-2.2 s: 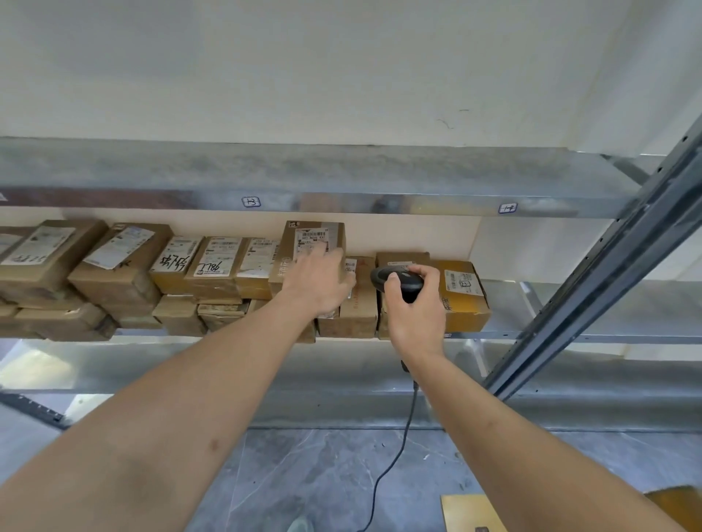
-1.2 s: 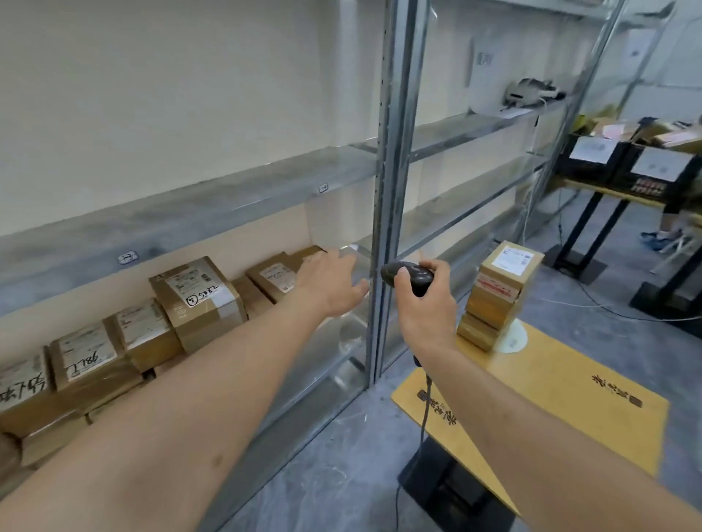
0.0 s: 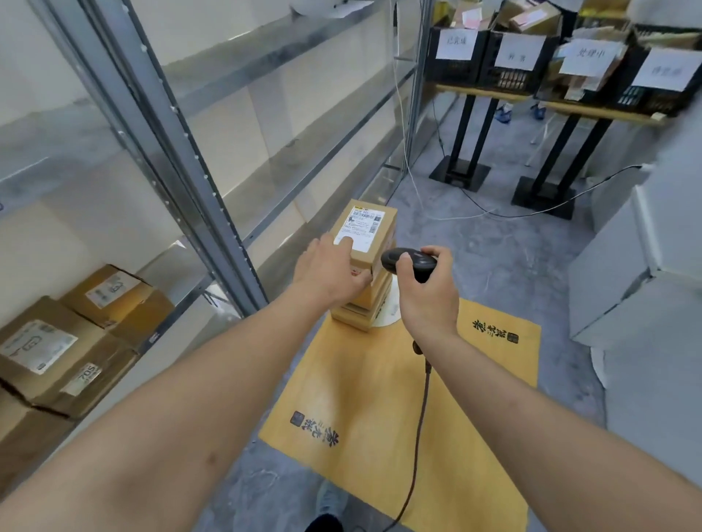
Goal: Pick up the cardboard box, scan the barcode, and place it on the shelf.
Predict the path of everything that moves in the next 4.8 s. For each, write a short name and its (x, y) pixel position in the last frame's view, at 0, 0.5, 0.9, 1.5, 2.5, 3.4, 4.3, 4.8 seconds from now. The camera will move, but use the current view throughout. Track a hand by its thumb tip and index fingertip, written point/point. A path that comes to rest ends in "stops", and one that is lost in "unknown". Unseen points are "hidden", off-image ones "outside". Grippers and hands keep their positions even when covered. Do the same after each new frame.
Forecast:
black corded barcode scanner: (411, 263) (403, 243) (386, 242) (302, 289) (21, 363) (19, 323) (21, 306) (27, 325)
cardboard box with red-printed side sticker: (361, 234) (365, 232) (351, 235) (256, 282) (29, 359) outside outside outside
left hand: (371, 269)/(347, 245) (379, 259)/(347, 234) (347, 279)/(328, 228) (253, 355)/(230, 262) (31, 432)/outside outside outside (24, 350)/(10, 329)
right hand: (407, 254)/(419, 252) (401, 235)/(414, 235) (383, 235)/(394, 231) (297, 286)/(303, 267) (4, 361)/(24, 340) (5, 318)/(21, 304) (4, 301)/(25, 288) (8, 316)/(41, 302)

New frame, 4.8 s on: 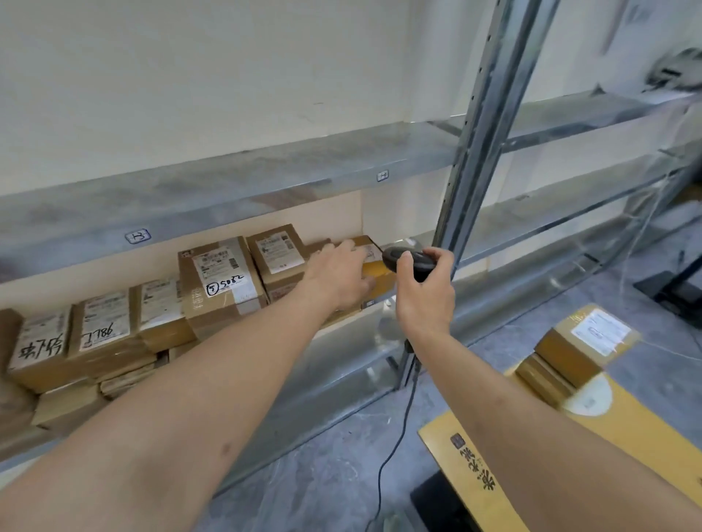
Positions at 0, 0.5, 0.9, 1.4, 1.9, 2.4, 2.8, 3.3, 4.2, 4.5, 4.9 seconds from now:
black corded barcode scanner: (410, 263) (550, 334) (691, 389) outside (671, 372) (663, 379) (651, 378) (640, 364) (622, 327) (597, 323) (517, 298)
cardboard box with yellow tape: (587, 343) (587, 343) (587, 343) (587, 343) (605, 340) (581, 346) (572, 350) (571, 354) (533, 331) (502, 325) (438, 305)
left hand: (374, 276)/(362, 257) (485, 333)/(468, 299) (607, 380)/(579, 337) (637, 378)/(608, 337) (628, 373)/(591, 324) (616, 386)/(562, 322) (568, 341)/(553, 316) (563, 347)/(552, 314) (528, 341)/(527, 292) (499, 339)/(493, 290) (435, 318)/(417, 273)
right hand: (410, 253)/(422, 253) (553, 321)/(568, 324) (699, 378)/outside outside (673, 363)/(684, 373) (667, 371)/(676, 380) (654, 369)/(663, 377) (642, 355)/(652, 363) (629, 315)/(633, 322) (603, 312)/(608, 314) (518, 288)/(525, 287)

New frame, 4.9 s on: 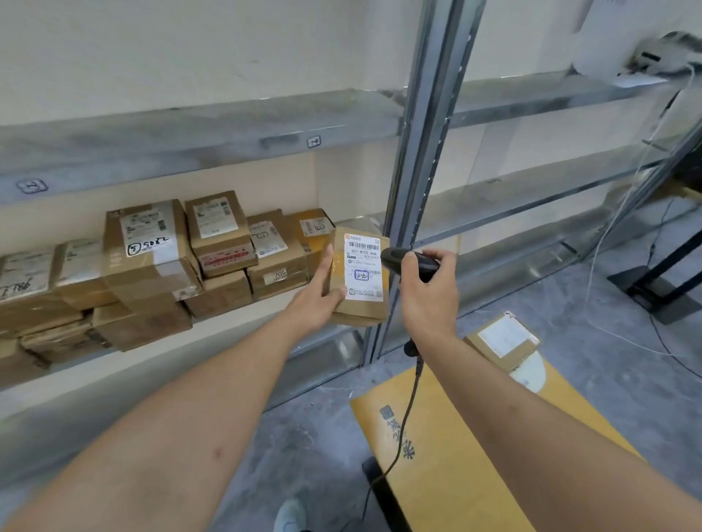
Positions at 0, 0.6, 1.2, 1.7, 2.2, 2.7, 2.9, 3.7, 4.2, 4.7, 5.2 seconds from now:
black corded barcode scanner: (412, 264) (328, 224) (338, 217) (341, 218) (341, 217) (353, 215) (372, 221) (535, 327) (589, 365) (554, 354) (541, 365)
cardboard box with yellow tape: (361, 274) (290, 222) (283, 219) (273, 219) (265, 214) (270, 220) stops
left hand: (346, 285)/(331, 239) (276, 222)/(255, 199) (267, 228)/(271, 221) (314, 216)/(293, 200) (302, 212)/(284, 198) (317, 216)/(311, 205) (336, 229)/(328, 221) (481, 315)/(472, 291) (520, 353)/(511, 330) (509, 360)/(504, 326) (504, 370)/(490, 315)
right hand: (412, 254)/(422, 254) (327, 215)/(337, 215) (336, 208)/(345, 209) (341, 209)/(349, 209) (339, 208)/(348, 209) (353, 207)/(363, 208) (372, 212)/(384, 215) (543, 318)/(553, 324) (594, 357)/(603, 367) (550, 343)/(566, 356) (539, 354)/(553, 368)

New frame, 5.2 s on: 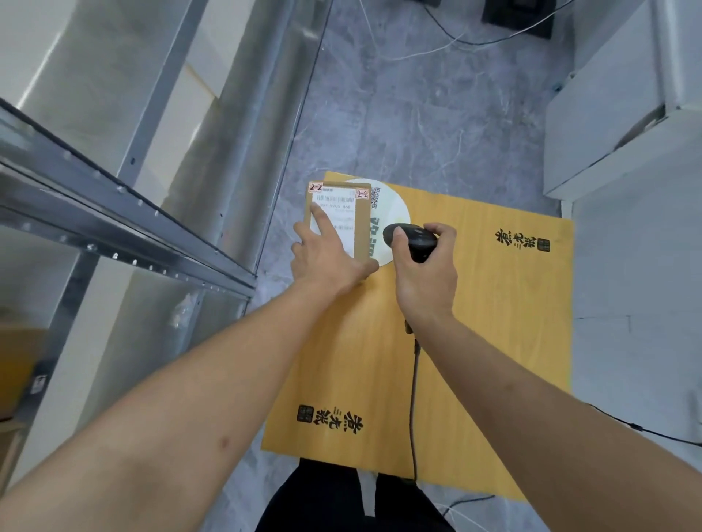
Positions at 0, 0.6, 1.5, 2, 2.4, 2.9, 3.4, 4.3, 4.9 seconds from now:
black corded barcode scanner: (411, 240) (376, 257) (361, 240) (366, 297) (250, 493) outside outside outside outside
flat cardboard box with red-marked white label: (338, 223) (321, 253) (312, 242) (283, 297) (174, 415) outside outside outside outside
left hand: (377, 265)/(313, 205) (330, 275)/(293, 266) (302, 273)/(270, 212) (283, 335)/(207, 271) (191, 465)/outside outside outside outside outside
right hand: (401, 231)/(423, 229) (363, 250)/(385, 243) (357, 233)/(375, 227) (361, 289)/(381, 273) (216, 523)/(260, 433) outside outside outside outside

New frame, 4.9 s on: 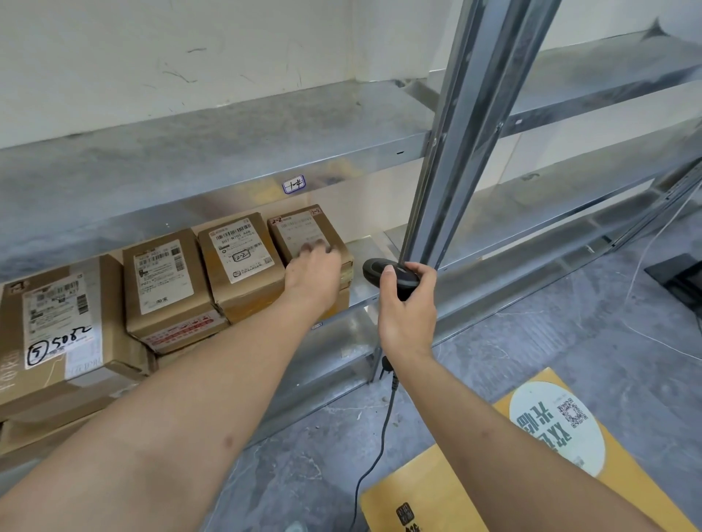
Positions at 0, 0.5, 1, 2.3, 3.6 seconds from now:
black corded barcode scanner: (393, 277) (382, 280) (343, 319) outside (211, 394)
left hand: (327, 273)/(329, 257) (326, 271)/(318, 260) (287, 302)/(279, 282) outside (189, 420)/(180, 402)
right hand: (391, 268)/(404, 266) (380, 270)/(395, 268) (338, 308)/(365, 301) outside (200, 396)/(219, 384)

